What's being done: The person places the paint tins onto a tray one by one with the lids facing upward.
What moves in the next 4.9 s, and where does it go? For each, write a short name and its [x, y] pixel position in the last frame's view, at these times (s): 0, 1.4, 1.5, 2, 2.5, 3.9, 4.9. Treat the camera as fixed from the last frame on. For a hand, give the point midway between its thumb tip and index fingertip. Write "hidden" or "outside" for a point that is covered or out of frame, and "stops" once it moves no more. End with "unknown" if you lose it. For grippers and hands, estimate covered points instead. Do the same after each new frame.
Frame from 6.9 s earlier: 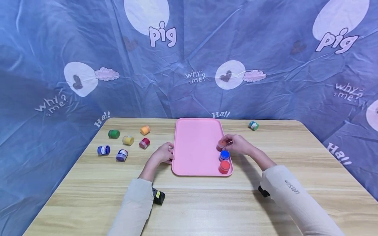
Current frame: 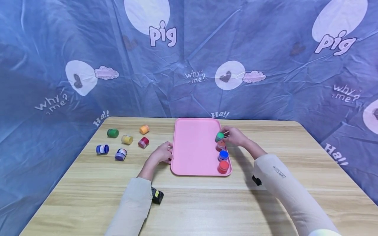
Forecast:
dark red paint tin: [144, 142] [144, 142] [144, 142] [144, 142] [144, 142] [145, 141] [162, 142]
right hand: [225, 138] [234, 153] stops

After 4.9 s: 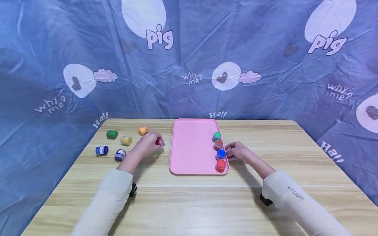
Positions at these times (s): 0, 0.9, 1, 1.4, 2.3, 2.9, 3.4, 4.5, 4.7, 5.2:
dark red paint tin: [159, 142] [185, 146] [188, 147] [196, 151] [208, 157] [208, 162] stops
left hand: [164, 145] [191, 149] [193, 150] [201, 152] [213, 161] [214, 164] [214, 166] [187, 145] [175, 141] [142, 145]

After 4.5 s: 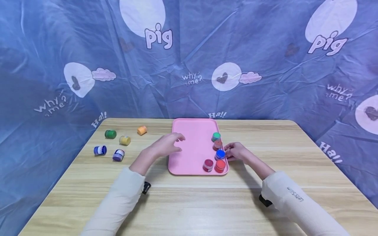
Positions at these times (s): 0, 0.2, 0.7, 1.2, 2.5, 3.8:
dark purple paint tin: [118, 155] [118, 155] [118, 155] [119, 155] [119, 156] [145, 148]
left hand: [186, 146] [173, 141] [141, 145] [123, 157] [123, 158] [150, 149]

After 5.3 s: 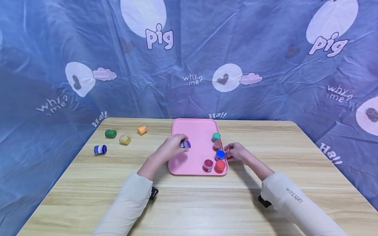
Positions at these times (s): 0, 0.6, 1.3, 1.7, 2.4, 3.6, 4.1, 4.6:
dark purple paint tin: [185, 144] [194, 146] [200, 149] [205, 150] [208, 154] stops
left hand: [191, 145] [199, 149] [205, 151] [209, 152] [212, 156] [191, 142] [163, 134] [145, 126]

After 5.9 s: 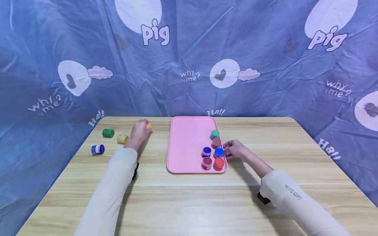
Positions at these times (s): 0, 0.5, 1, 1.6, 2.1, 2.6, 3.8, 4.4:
light orange paint tin: [148, 127] [157, 126] [169, 124] [181, 126] [192, 129] [200, 133] [206, 142] [206, 143]
left hand: [151, 127] [161, 126] [173, 125] [185, 126] [196, 130] [205, 134] [211, 144] [206, 137]

